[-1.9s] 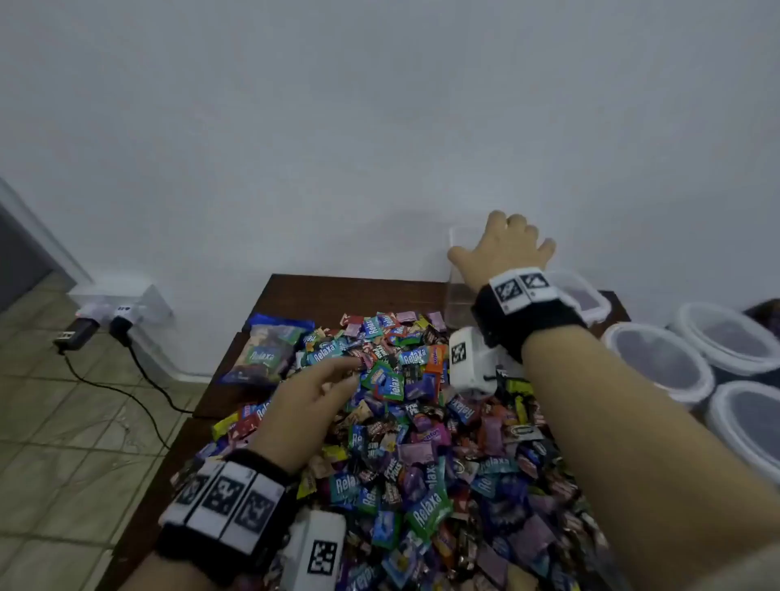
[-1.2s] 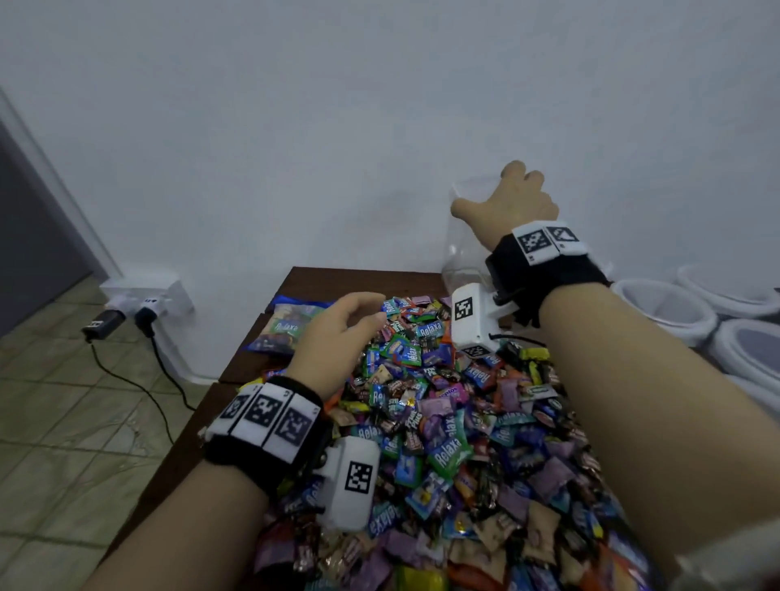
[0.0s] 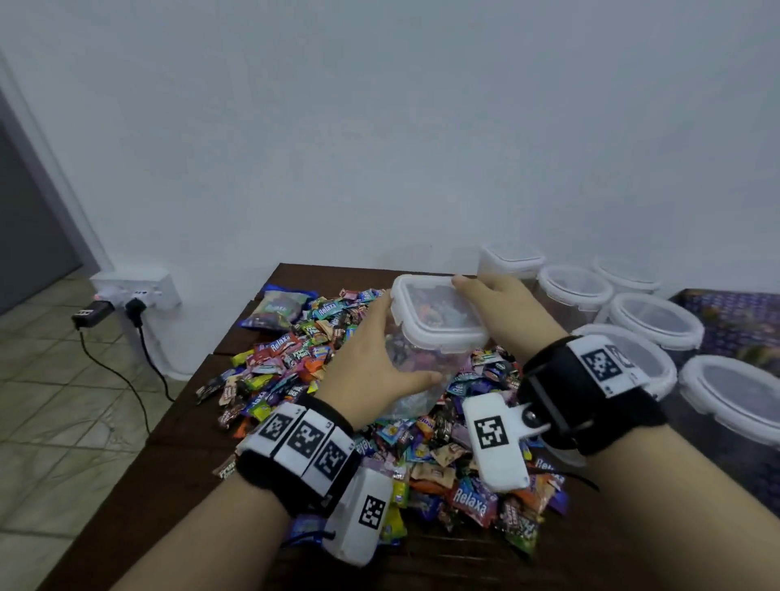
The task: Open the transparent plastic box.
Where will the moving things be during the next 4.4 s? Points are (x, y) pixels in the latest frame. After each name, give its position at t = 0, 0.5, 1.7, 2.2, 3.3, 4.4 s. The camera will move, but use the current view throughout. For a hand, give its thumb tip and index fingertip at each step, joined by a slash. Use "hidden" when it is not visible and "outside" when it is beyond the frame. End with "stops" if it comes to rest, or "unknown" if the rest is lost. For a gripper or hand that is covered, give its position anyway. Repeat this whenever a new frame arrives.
square transparent plastic box: (429, 353) (427, 374) (402, 343) (416, 377) (416, 382) (432, 348)
square clip lid with white rim: (438, 311) (435, 331) (416, 314) (448, 377) (430, 389) (465, 413)
left hand: (449, 377)/(414, 293) (441, 398)/(408, 303) (421, 364)/(375, 293) (433, 398)/(429, 326) (421, 401)/(421, 335) (447, 384)/(403, 303)
right hand: (450, 273)/(458, 304) (440, 286)/(453, 320) (443, 328)/(454, 358) (443, 299)/(460, 332) (422, 332)/(429, 345) (496, 297)/(484, 341)

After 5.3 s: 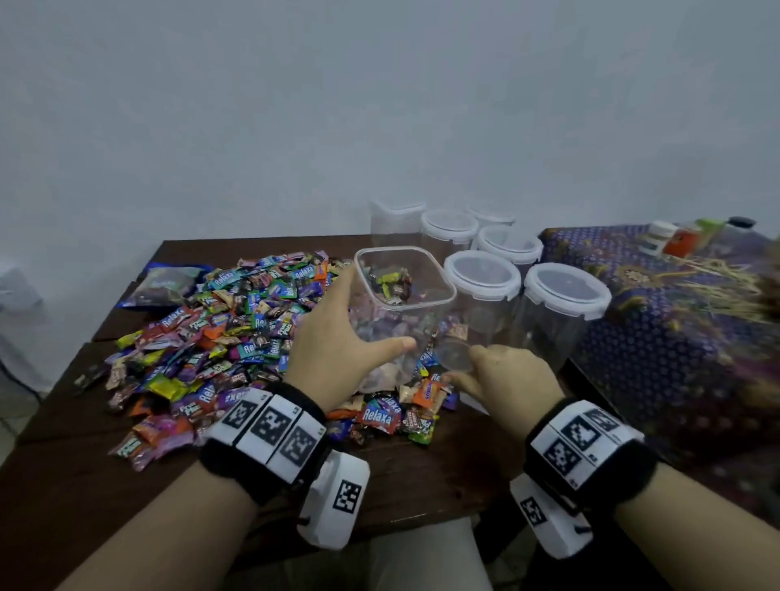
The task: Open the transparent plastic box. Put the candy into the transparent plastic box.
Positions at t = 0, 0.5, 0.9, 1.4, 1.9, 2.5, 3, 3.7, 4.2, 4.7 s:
square transparent plastic box: (400, 317) (385, 316) (353, 309) (306, 325) (289, 404) (271, 357) (274, 337) (273, 347) stops
square clip lid with white rim: (473, 397) (499, 388) (475, 400) stops
left hand: (420, 342)/(372, 262) (406, 332)/(362, 267) (369, 307)/(336, 261) (319, 289)/(303, 274) (296, 355)/(285, 360) (277, 348)/(258, 299) (287, 362)/(258, 286) (268, 363)/(266, 306) (253, 337)/(250, 327) (234, 309)/(236, 297)
right hand: (441, 373)/(473, 360) (481, 434)/(476, 409) (351, 316)/(363, 269) (299, 313)/(308, 280) (278, 383)/(285, 353) (279, 363)/(289, 295) (282, 366)/(292, 288) (287, 348)/(283, 297) (299, 343)/(298, 315) (323, 301)/(319, 302)

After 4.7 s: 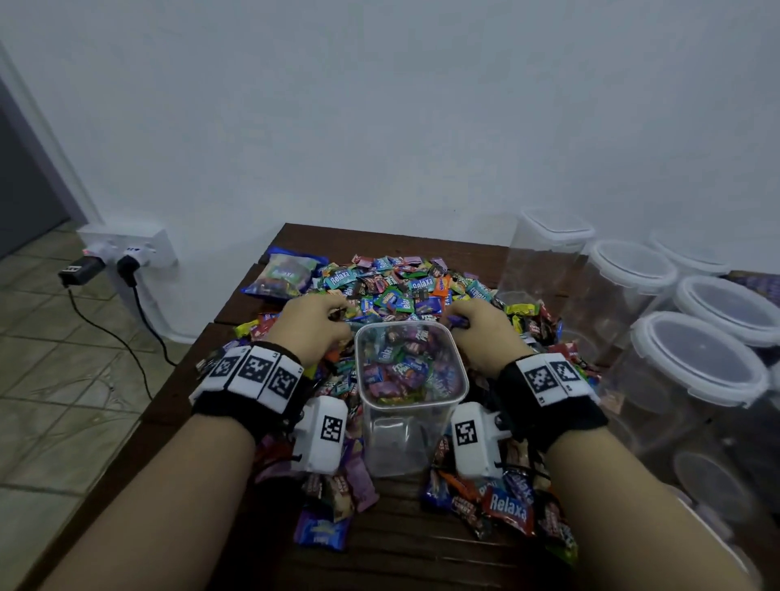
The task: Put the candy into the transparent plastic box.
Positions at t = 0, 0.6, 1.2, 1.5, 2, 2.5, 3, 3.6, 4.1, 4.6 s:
handful of candy with purple wrappers: (461, 319) (468, 285) (425, 336) (417, 343) (405, 469) stops
handful of candy with green and yellow wrappers: (338, 314) (344, 285) (344, 292) (345, 295) (346, 300) (355, 309) (413, 284) (418, 329) (414, 435) (414, 435)
left hand: (352, 322)/(355, 307) (354, 299)/(369, 277) (356, 304)/(374, 281) (359, 306)/(379, 282) (363, 314)/(381, 288) (373, 319)/(379, 301) (419, 293)/(444, 280) (432, 334)/(448, 308) (439, 328)/(441, 311) (334, 322)/(357, 310)
right hand: (448, 329)/(446, 333) (450, 290)/(440, 277) (419, 339)/(394, 314) (410, 346)/(393, 315) (414, 339)/(411, 288) (380, 413)/(443, 308) (376, 404)/(449, 311) (378, 407)/(447, 309) (385, 408)/(453, 311) (428, 438)/(439, 347)

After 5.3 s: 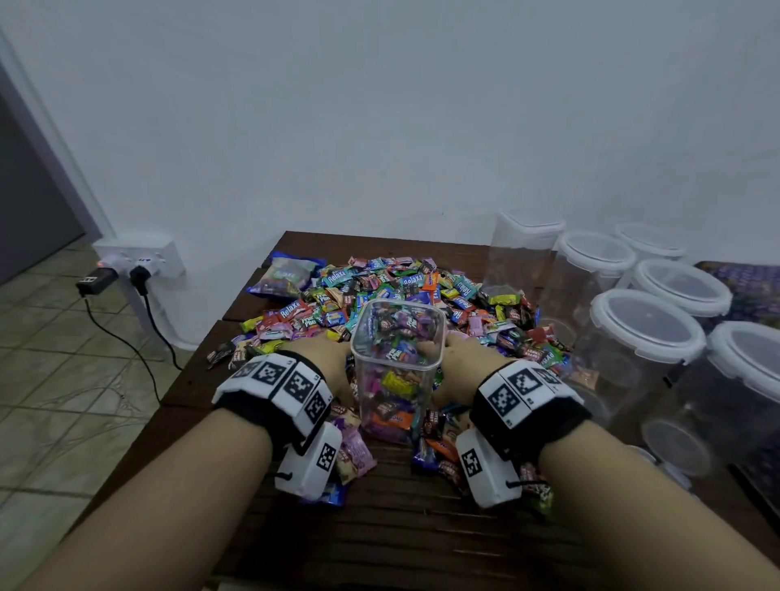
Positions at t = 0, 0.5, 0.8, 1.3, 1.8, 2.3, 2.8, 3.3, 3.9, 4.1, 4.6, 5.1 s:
handful of candy with green Relaxa wrapper: hidden hidden (450, 344) (479, 291) (436, 280) (405, 308) (388, 391) hidden hidden hidden hidden hidden
handful of candy with dark brown wrapper: hidden hidden (336, 324) (327, 282) (337, 264) (338, 267) (333, 266) (358, 239) (405, 301) (393, 395) stops
left hand: (349, 404)/(356, 353) (336, 351)/(334, 361) (351, 328)/(345, 317) (343, 287)/(347, 270) (356, 273)/(361, 258) (359, 278)/(363, 262) (355, 278)/(360, 259) (374, 248)/(381, 231) (422, 305)/(431, 303) (423, 306)/(435, 304) (371, 276)/(381, 271) (348, 376)/(333, 331)
right hand: (426, 402)/(414, 346) (440, 367)/(420, 354) (450, 352)/(427, 330) (476, 302)/(464, 279) (426, 294)/(414, 265) (403, 320)/(388, 279) (384, 305)/(391, 285) (369, 368)/(422, 293) (372, 376)/(408, 311) (376, 378)/(410, 313) (380, 382)/(417, 323) (443, 413)/(457, 332)

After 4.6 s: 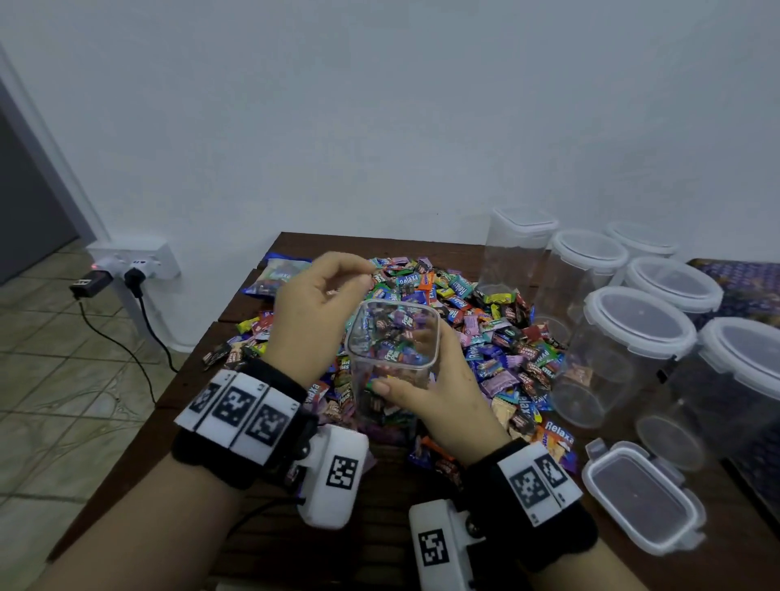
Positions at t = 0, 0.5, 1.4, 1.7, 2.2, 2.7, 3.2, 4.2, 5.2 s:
handful of candy with dark and olive wrappers: hidden hidden hidden hidden hidden hidden (447, 353) (475, 292) (385, 382)
handful of candy with black and yellow wrappers: hidden hidden hidden hidden hidden hidden (324, 340) (328, 297) (364, 255)
left hand: (366, 276)/(376, 270) (345, 375)/(329, 331) (335, 422)/(340, 430) (341, 394)/(344, 404) (336, 380)/(332, 329) (333, 379)/(336, 343) (322, 351)/(324, 356) (338, 295)/(341, 285) (380, 253)/(386, 237)
right hand: (376, 381)/(412, 322) (439, 412)/(452, 331) (446, 418)/(440, 429) (454, 392)/(439, 401) (435, 384)/(434, 321) (432, 382)/(421, 333) (452, 356)/(435, 345) (476, 298)/(466, 295) (375, 337)/(399, 270)

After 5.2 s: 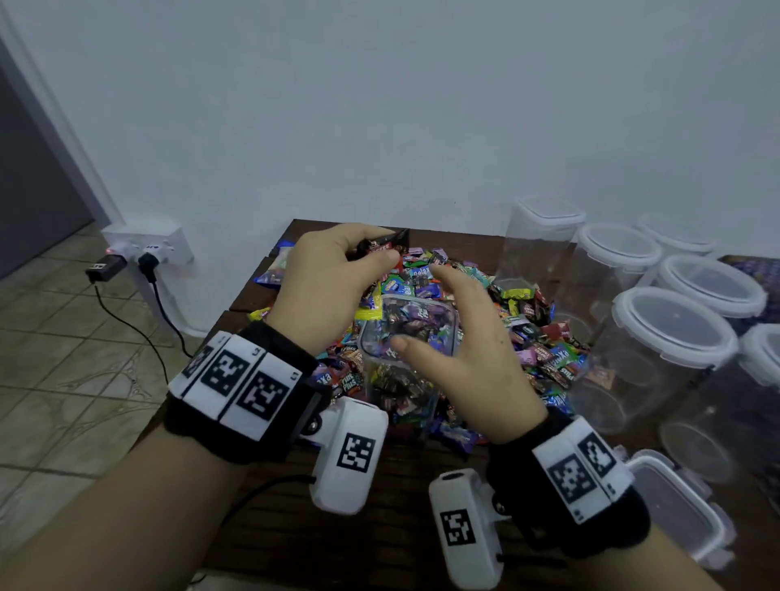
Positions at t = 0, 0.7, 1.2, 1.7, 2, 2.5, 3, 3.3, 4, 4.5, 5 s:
handful of candy with black and yellow wrappers: (380, 250) (409, 277) (407, 360) hidden hidden hidden hidden hidden hidden hidden hidden
handful of candy with blue wrappers: hidden hidden hidden hidden hidden hidden hidden (349, 306) (352, 277) (363, 240) (369, 241)
handful of candy with purple wrappers: hidden hidden hidden hidden hidden hidden hidden hidden (474, 297) (478, 252) (430, 297)
left hand: (397, 248)/(404, 230) (426, 273)/(434, 255) (402, 247)/(421, 245) (323, 267)/(337, 260) (326, 269)/(341, 263) (373, 328)/(355, 287) (359, 344)/(357, 323) (354, 326)/(349, 322) (361, 274)/(356, 269) (372, 234)/(371, 227) (398, 242)/(393, 231)
right hand: (390, 337)/(416, 266) (379, 374)/(433, 285) (451, 334)/(447, 278) (507, 276)/(483, 281) (418, 348)/(431, 305) (412, 358)/(422, 324) (415, 351)/(421, 334) (429, 343)/(432, 334) (467, 295)/(464, 296) (462, 256)/(453, 255) (406, 293)/(404, 297)

